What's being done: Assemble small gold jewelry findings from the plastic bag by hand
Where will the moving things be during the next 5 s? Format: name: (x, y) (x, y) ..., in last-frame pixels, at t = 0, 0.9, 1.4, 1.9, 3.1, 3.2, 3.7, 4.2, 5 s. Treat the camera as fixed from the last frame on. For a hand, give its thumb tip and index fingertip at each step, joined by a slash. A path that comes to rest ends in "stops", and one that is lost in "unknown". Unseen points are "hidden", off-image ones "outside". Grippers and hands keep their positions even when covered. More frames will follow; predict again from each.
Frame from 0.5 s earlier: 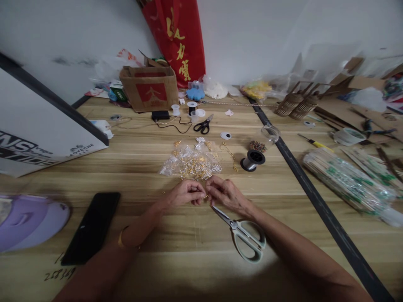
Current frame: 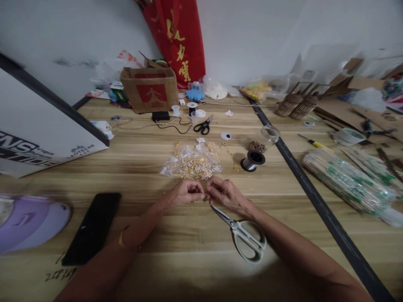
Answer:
small gold jewelry finding: (206, 196) (206, 195) (206, 195) (206, 195) (204, 190) (204, 190) (205, 192) (207, 190) (204, 188)
left hand: (207, 197)/(203, 198) (207, 196)/(204, 197) (208, 196)/(203, 195) (207, 194)/(204, 196) (205, 190)/(203, 191) (206, 190)/(204, 192) stops

